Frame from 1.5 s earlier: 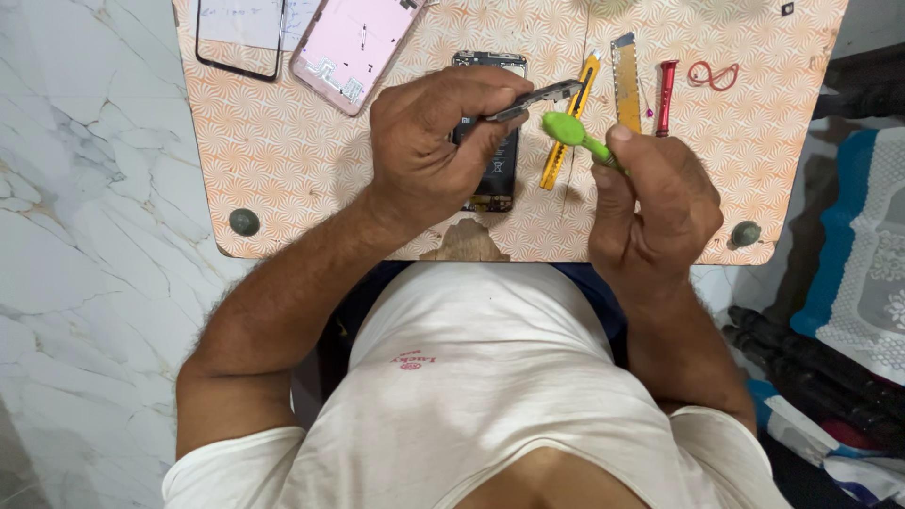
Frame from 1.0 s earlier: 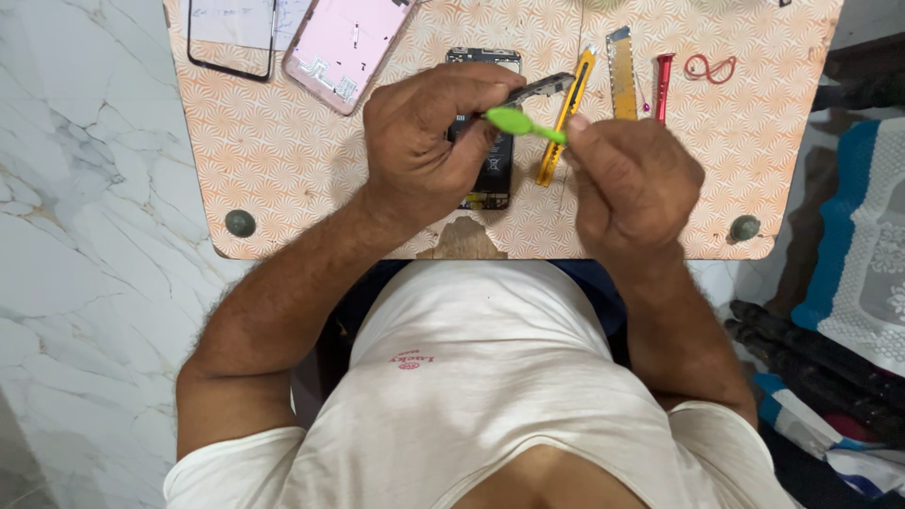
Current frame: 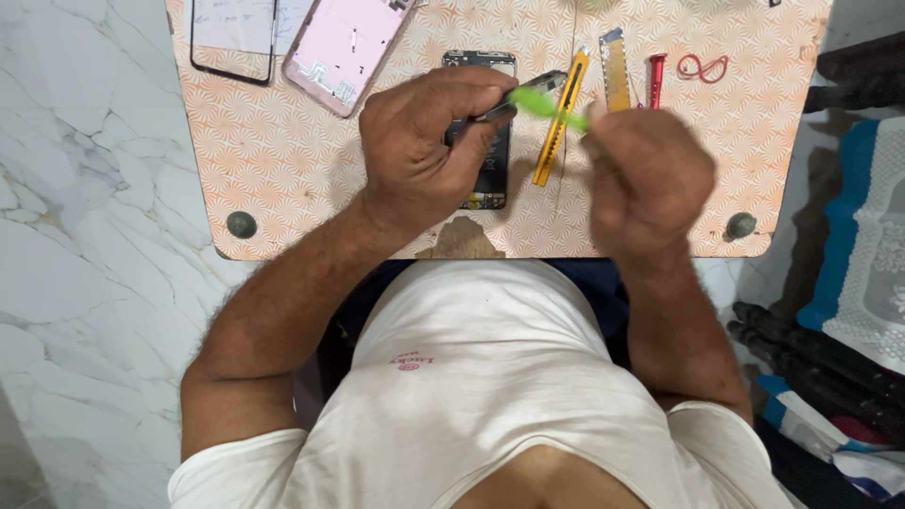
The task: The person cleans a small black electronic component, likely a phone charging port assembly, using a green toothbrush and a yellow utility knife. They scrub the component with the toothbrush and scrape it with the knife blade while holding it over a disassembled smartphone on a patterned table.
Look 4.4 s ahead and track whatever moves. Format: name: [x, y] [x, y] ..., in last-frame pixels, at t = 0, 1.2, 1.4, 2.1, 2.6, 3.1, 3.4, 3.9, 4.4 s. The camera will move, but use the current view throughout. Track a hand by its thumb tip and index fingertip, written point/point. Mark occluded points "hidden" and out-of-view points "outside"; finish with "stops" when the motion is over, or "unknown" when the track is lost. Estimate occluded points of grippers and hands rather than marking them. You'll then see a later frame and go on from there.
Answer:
green toothbrush: [566, 117] [585, 101] [590, 115] [563, 114] [568, 118] [583, 106] [581, 103] [557, 120] [571, 106]
small black phone component: [505, 102] [497, 105] [508, 93] [511, 119] [511, 119] [507, 111] stops
left hand: [502, 111]/[493, 93] [498, 112]/[486, 103] [496, 108]/[482, 97] [507, 128]/[510, 114] [503, 124]/[505, 109] [508, 118]/[502, 104] stops
right hand: [593, 135]/[582, 117] [604, 116]/[614, 102] [604, 128]/[614, 113] [600, 103]/[590, 95] [592, 107]/[593, 98] [596, 97]/[600, 90] [602, 102]/[603, 90] [582, 108]/[575, 103] [586, 102]/[588, 95]

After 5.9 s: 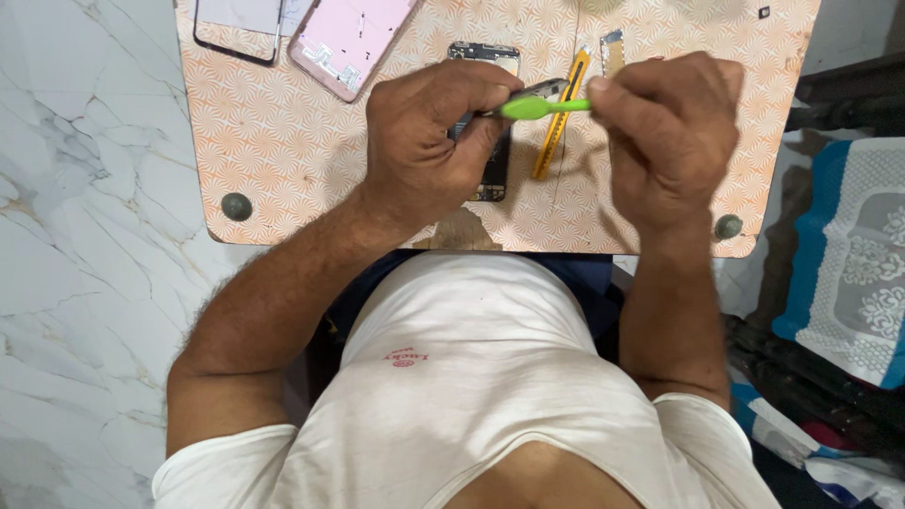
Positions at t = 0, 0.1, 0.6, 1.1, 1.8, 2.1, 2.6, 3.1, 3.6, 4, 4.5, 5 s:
green toothbrush: [564, 106] [576, 104] [546, 117] [583, 99] [607, 114] [614, 108] [624, 86] [605, 99] [636, 82] [639, 94] [620, 105] [600, 103]
small black phone component: [508, 100] [507, 104] [513, 100] [509, 104] [512, 102] [512, 105] [510, 106] [507, 102] [507, 106] [518, 119] [516, 120] [519, 144]
left hand: [503, 112]/[505, 98] [504, 112]/[503, 98] [498, 112]/[505, 97] [511, 109]/[504, 96] [509, 108]/[496, 102] [507, 111]/[496, 102] [501, 110]/[492, 103] [502, 109]/[493, 103] [506, 112]/[493, 106] [509, 126]/[501, 115] [512, 131]/[497, 116] [489, 141]/[479, 153]
right hand: [591, 101]/[589, 90] [596, 101]/[591, 88] [584, 109]/[578, 100] [602, 96]/[601, 84] [623, 109]/[636, 98] [634, 107]/[644, 91] [638, 90]/[645, 80] [619, 99]/[636, 91] [644, 84]/[658, 72] [638, 97]/[664, 84] [637, 108]/[654, 93] [604, 137]/[571, 119]

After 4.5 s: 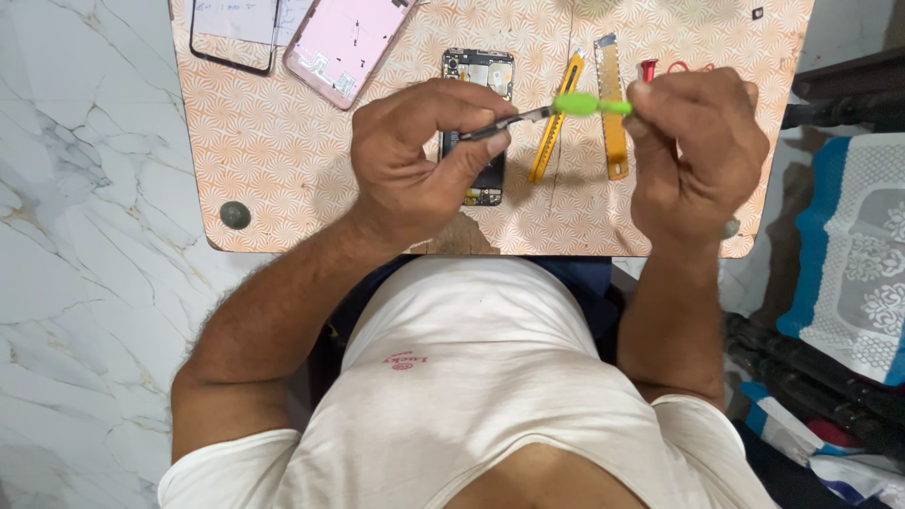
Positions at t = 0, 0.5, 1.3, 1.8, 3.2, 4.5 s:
green toothbrush: [609, 106] [588, 105] [602, 106] [647, 116] [551, 137] [561, 139]
small black phone component: [505, 123] [510, 147] [505, 141] [503, 138] [488, 134] [495, 142]
left hand: [502, 134]/[486, 120] [479, 144]/[470, 156] [481, 137]/[472, 153] [501, 160]/[487, 119] [488, 154]/[481, 121] [498, 163]/[485, 124]
right hand: [626, 109]/[642, 94] [593, 137]/[561, 121] [549, 149]/[549, 110] [554, 149]/[560, 120] [575, 133]/[575, 115] [564, 141]/[580, 124]

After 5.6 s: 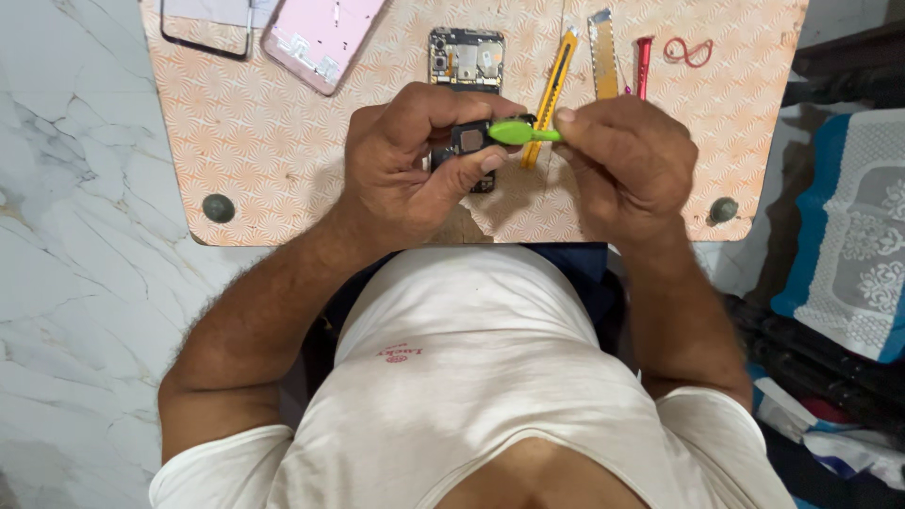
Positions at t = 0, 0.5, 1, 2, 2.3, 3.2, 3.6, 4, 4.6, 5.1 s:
green toothbrush: [543, 134] [559, 130] [564, 121] [548, 138] [545, 144] [555, 109] [539, 119] [550, 126] [596, 100] [516, 134]
small black phone component: [485, 134] [484, 133] [490, 136] [472, 146] [477, 142] [465, 127] [460, 131] [460, 133] [404, 97] [447, 124]
left hand: [496, 154]/[480, 117] [495, 153]/[478, 114] [496, 153]/[483, 115] [486, 164]/[473, 127] [478, 162]/[466, 127] [469, 146]/[456, 113] [462, 150]/[447, 116] [463, 149]/[449, 115] [405, 113]/[392, 90] [452, 129]/[446, 106]
right hand: [559, 132]/[568, 120] [565, 129]/[574, 116] [565, 125]/[580, 108] [559, 142]/[566, 124] [572, 142]/[568, 124] [558, 116]/[561, 103] [560, 120]/[559, 109] [558, 126]/[565, 111] [595, 113]/[600, 92] [542, 137]/[540, 121]

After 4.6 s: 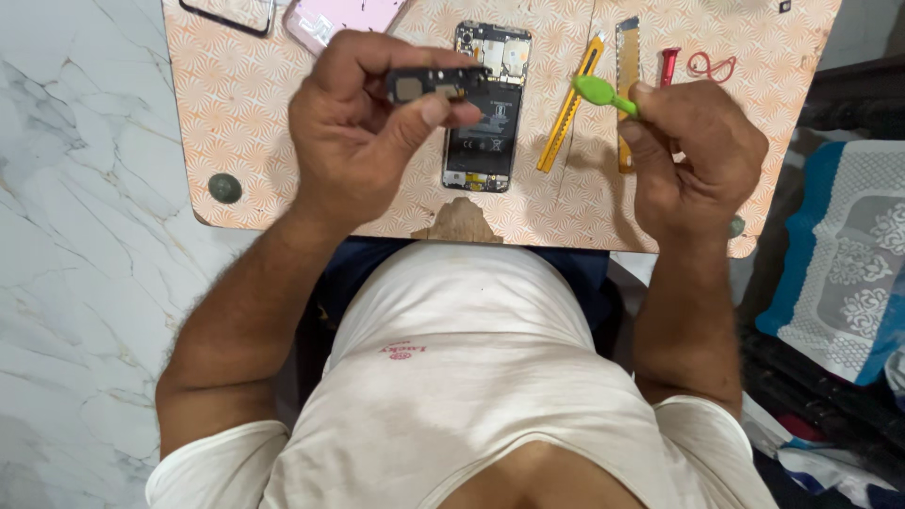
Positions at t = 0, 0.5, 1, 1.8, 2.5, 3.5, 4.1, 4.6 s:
green toothbrush: [622, 103] [540, 131] [551, 134] [540, 130] [501, 139] [548, 127] [519, 142] [517, 143]
small black phone component: [436, 83] [473, 115] [487, 125] [485, 123] [477, 107] [483, 114] [491, 118] [492, 116]
left hand: [436, 101]/[424, 75] [478, 121]/[475, 97] [477, 130]/[474, 116] [491, 124]/[481, 110] [472, 121]/[476, 90] [485, 129]/[479, 91] [484, 133]/[484, 95] [481, 134]/[486, 96]
right hand: [618, 116]/[628, 95] [565, 136]/[566, 120] [553, 146]/[568, 124] [559, 138]/[561, 124] [529, 146]/[523, 131] [562, 135]/[559, 123] [549, 137]/[545, 125] [553, 137]/[543, 123]

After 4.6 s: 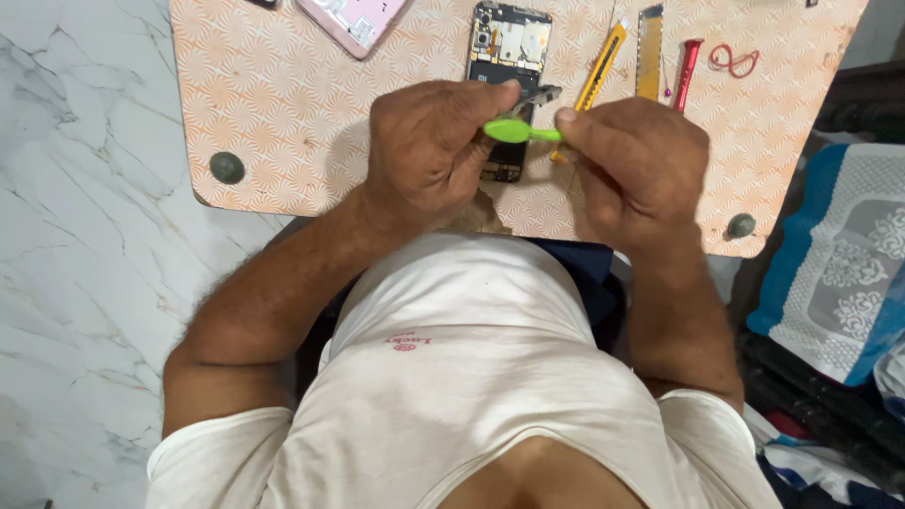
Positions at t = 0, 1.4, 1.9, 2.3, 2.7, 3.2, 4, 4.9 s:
green toothbrush: [542, 134] [592, 134] [598, 132] [571, 131] [569, 130] [522, 141] [590, 119] [528, 130]
small black phone component: [518, 105] [498, 116] [497, 120] [503, 117] [501, 116] [515, 113] [497, 96] [510, 144]
left hand: [503, 124]/[516, 83] [495, 128]/[495, 101] [493, 132]/[493, 107] [498, 130]/[498, 101] [499, 128]/[501, 98] [495, 121]/[521, 89] [497, 113]/[510, 91] [500, 131]/[501, 133]
right hand: [579, 129]/[572, 114] [598, 142]/[612, 126] [598, 138]/[616, 122] [585, 134]/[595, 120] [580, 138]/[588, 121] [557, 145]/[554, 127] [583, 137]/[602, 103] [578, 127]/[566, 114]

